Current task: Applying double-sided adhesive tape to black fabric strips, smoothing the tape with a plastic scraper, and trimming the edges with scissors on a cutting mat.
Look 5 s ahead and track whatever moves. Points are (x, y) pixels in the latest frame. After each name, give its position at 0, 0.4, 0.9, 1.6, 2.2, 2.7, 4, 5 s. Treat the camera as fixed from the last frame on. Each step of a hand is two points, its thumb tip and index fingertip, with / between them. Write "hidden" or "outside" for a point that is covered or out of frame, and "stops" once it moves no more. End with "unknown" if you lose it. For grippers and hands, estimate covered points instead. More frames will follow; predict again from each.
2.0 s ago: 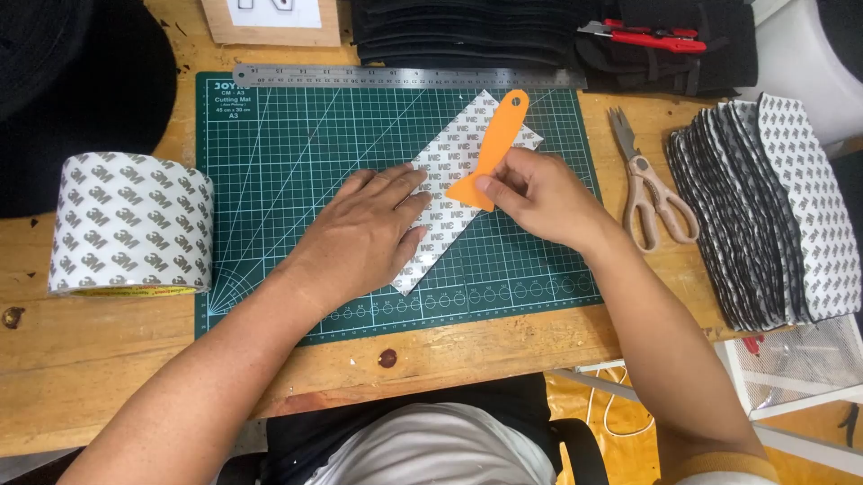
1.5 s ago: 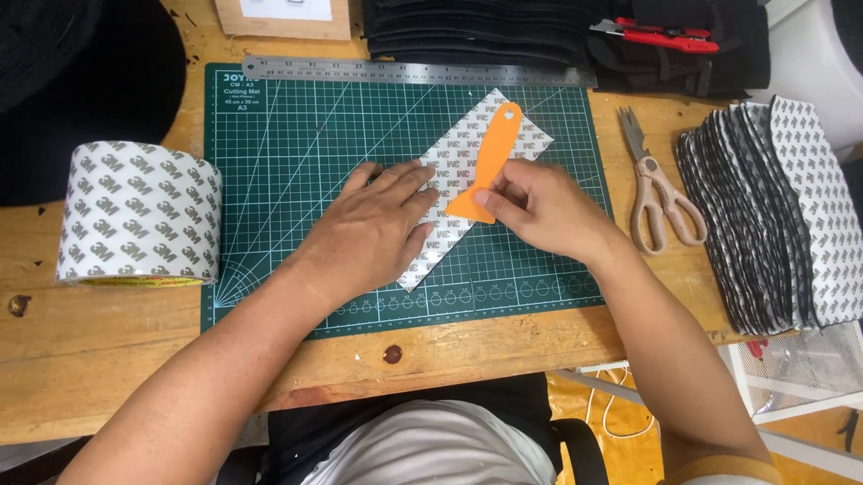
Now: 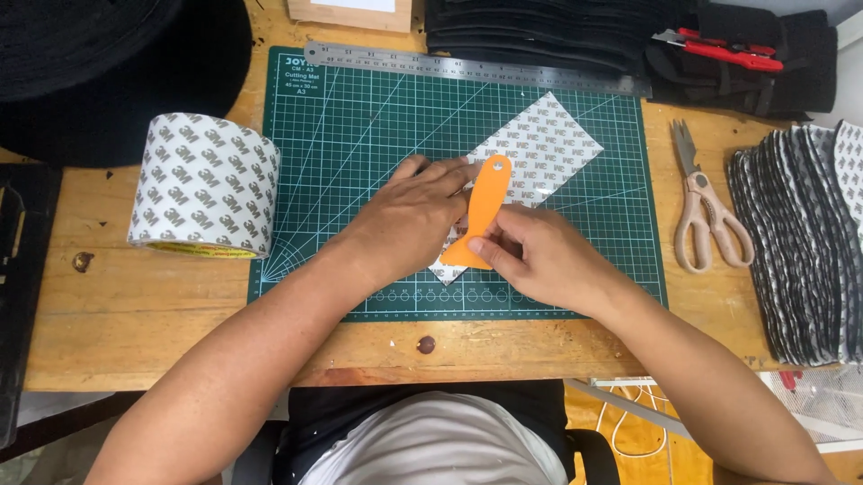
black fabric strip with white tape backing: (504, 186) (502, 186) (504, 213) (461, 239) (460, 239) (460, 238) (458, 240) (453, 202)
orange plastic scraper: (481, 214) (467, 233) (654, 109) (557, 107) (508, 104) (505, 144) (505, 295) (630, 125)
left hand: (446, 218)/(474, 207) (456, 226)/(474, 209) (443, 228)/(470, 211) (456, 202)/(460, 164) (457, 202)/(455, 161) (455, 200)/(454, 164) (458, 203)/(454, 164) (390, 206)/(445, 175)
right hand: (480, 242)/(483, 251) (465, 258)/(467, 269) (618, 128)/(612, 124) (533, 134)/(534, 115) (502, 135)/(494, 131) (503, 178)/(500, 178) (501, 315)/(506, 320) (615, 142)/(609, 130)

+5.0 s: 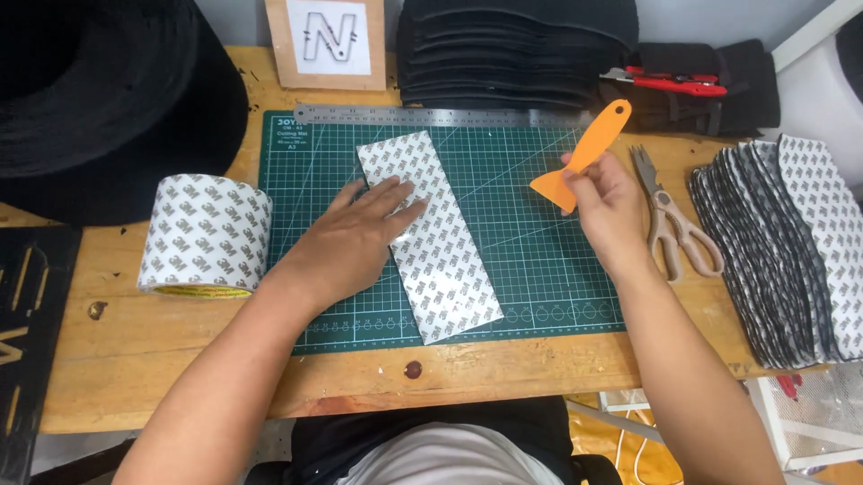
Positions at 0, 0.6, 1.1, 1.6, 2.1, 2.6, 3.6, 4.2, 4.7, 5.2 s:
black fabric strip with white tape backing: (429, 234) (469, 203) (467, 206) (441, 231) (456, 231) (461, 225) (457, 224) (463, 217) (460, 216) (464, 223)
orange plastic scraper: (584, 155) (652, 138) (701, 136) (635, 146) (539, 186) (494, 218) (546, 117) (496, 189) (512, 281) (531, 266)
left hand: (371, 241)/(420, 211) (445, 213)/(441, 201) (431, 200)/(423, 203) (407, 207)/(403, 180) (442, 235)/(447, 221) (449, 237)/(451, 218) (448, 236)/(452, 211) (447, 236)/(451, 213) (445, 236)/(450, 210) (438, 219)/(450, 185)
right hand: (572, 170)/(567, 161) (630, 152)/(627, 135) (666, 150)/(674, 136) (607, 164)/(616, 151) (512, 210)/(517, 191) (486, 248)/(494, 244) (525, 139)/(535, 134) (500, 190)/(488, 177) (516, 276)/(496, 269) (523, 269)/(510, 261)

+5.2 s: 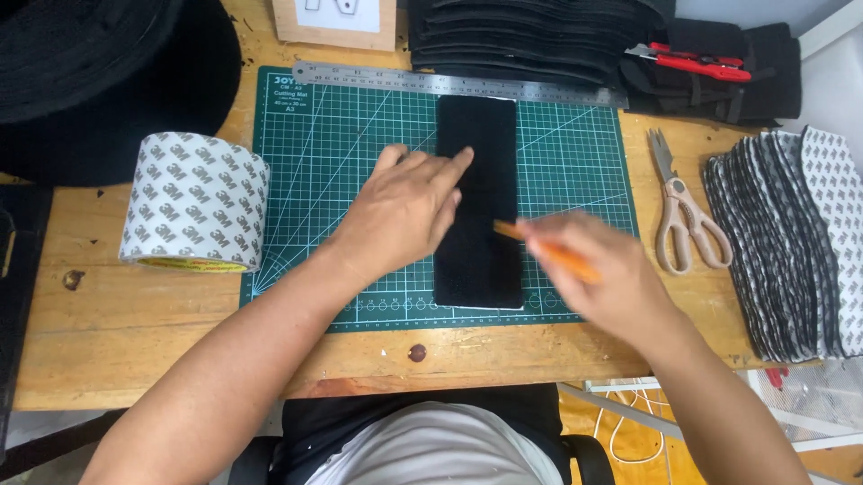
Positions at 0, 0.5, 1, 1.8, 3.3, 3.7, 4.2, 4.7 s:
black fabric strip with white tape backing: (479, 202) (477, 207) (476, 205) (478, 207) (474, 200) (472, 195) (473, 196) (515, 239)
orange plastic scraper: (549, 251) (468, 191) (472, 237) (479, 357) (455, 112) (451, 74) (489, 51) (554, 157)
left hand: (452, 196)/(466, 160) (393, 186)/(441, 121) (417, 184)/(445, 160) (416, 192)/(450, 154) (478, 284)/(485, 281) (476, 287)/(484, 282) (463, 276)/(492, 256) (449, 272)/(471, 266)
right hand: (539, 254)/(527, 244) (466, 189)/(442, 172) (481, 235)/(446, 218) (504, 342)/(446, 319) (439, 135)/(455, 145) (442, 92)/(451, 96) (462, 69)/(470, 68) (516, 170)/(513, 151)

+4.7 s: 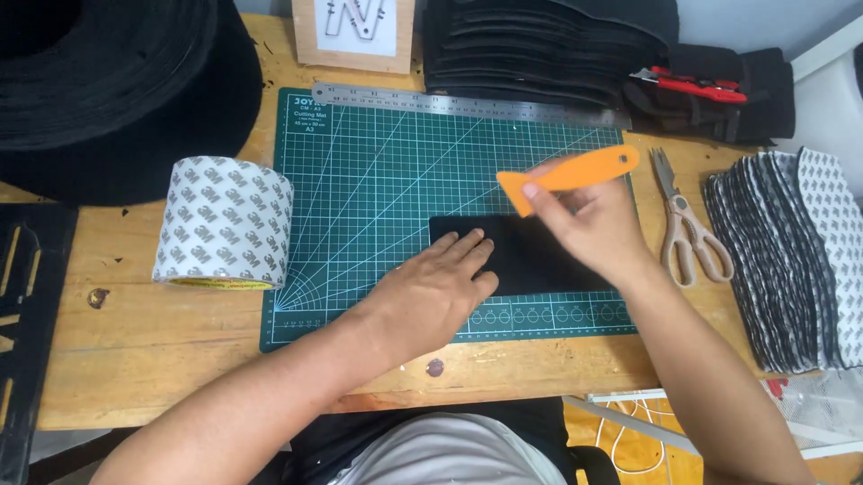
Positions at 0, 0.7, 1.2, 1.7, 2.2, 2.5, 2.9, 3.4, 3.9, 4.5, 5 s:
black fabric strip with white tape backing: (529, 255) (530, 261) (532, 258) (531, 260) (506, 262) (502, 263) (501, 263) (498, 262) (497, 259) (481, 228) (483, 232)
orange plastic scraper: (566, 176) (526, 204) (630, 217) (644, 216) (511, 199) (476, 196) (481, 214) (535, 256) (592, 290) (454, 179) (496, 235)
left hand: (466, 288)/(485, 281) (468, 289)/(464, 249) (470, 288)/(462, 248) (455, 284)/(457, 248) (444, 250)/(440, 215) (440, 248)/(431, 223) (443, 243)/(426, 228) (442, 244)/(426, 225) (441, 238)/(434, 212) (432, 209)/(416, 185) (429, 208)/(416, 186)
right hand: (529, 189)/(526, 171) (503, 221)/(501, 213) (604, 231)/(603, 225) (609, 223)/(603, 213) (497, 197)/(480, 185) (473, 193)/(452, 184) (479, 213)/(458, 203) (535, 257)/(505, 245) (601, 284)/(560, 275) (459, 173)/(427, 164) (490, 236)/(470, 224)

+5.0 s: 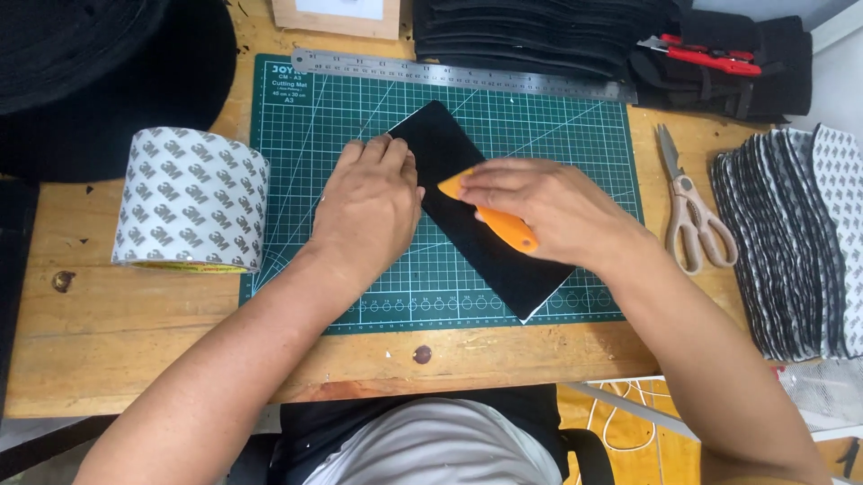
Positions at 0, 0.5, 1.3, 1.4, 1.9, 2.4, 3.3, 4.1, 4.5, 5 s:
black fabric strip with white tape backing: (477, 213) (474, 209) (476, 220) (474, 220) (470, 218) (471, 216) (469, 207) (465, 204) (466, 205) (503, 165)
orange plastic scraper: (491, 216) (557, 291) (437, 181) (439, 185) (482, 244) (536, 317) (555, 341) (616, 189) (630, 196) (630, 196)
left hand: (420, 186)/(407, 163) (420, 189)/(408, 162) (418, 195)/(399, 121) (414, 190)/(399, 122) (414, 187)/(402, 158) (458, 207)/(392, 163) (452, 196)/(392, 145) (460, 240)/(456, 190) (463, 242)/(460, 174) (415, 144)/(363, 73)
right hand: (484, 217)/(463, 204) (551, 293)/(525, 271) (437, 174)/(408, 165) (441, 180)/(412, 171) (481, 242)/(455, 231) (547, 328)/(499, 298) (557, 335)/(513, 314) (638, 198)/(606, 170) (509, 242)/(529, 206) (567, 189)/(569, 175)

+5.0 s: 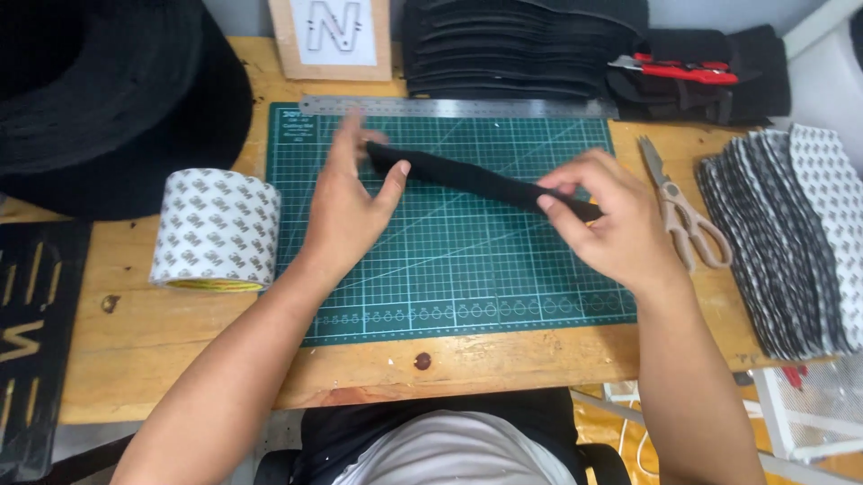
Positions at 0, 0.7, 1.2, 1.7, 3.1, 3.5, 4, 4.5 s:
black fabric strip with white tape backing: (483, 182) (484, 178) (445, 194) (422, 218) (432, 227) (432, 227) (418, 216) (420, 209)
beige-handled scissors: (676, 206) (676, 206) (676, 206) (676, 206) (689, 248) (692, 268) (582, 322) (558, 312)
left hand: (405, 169)/(356, 112) (382, 156)/(386, 145) (472, 212)/(461, 141) (494, 206)/(482, 191) (516, 207)/(506, 191) (507, 195)/(499, 184) (492, 173)/(480, 167) (492, 164)/(479, 158)
right hand: (544, 199)/(543, 187) (584, 182)/(608, 132) (549, 204)/(558, 147) (630, 155)/(644, 131) (682, 262)/(711, 229) (710, 293)/(671, 269) (581, 365)/(549, 315) (556, 358)/(529, 305)

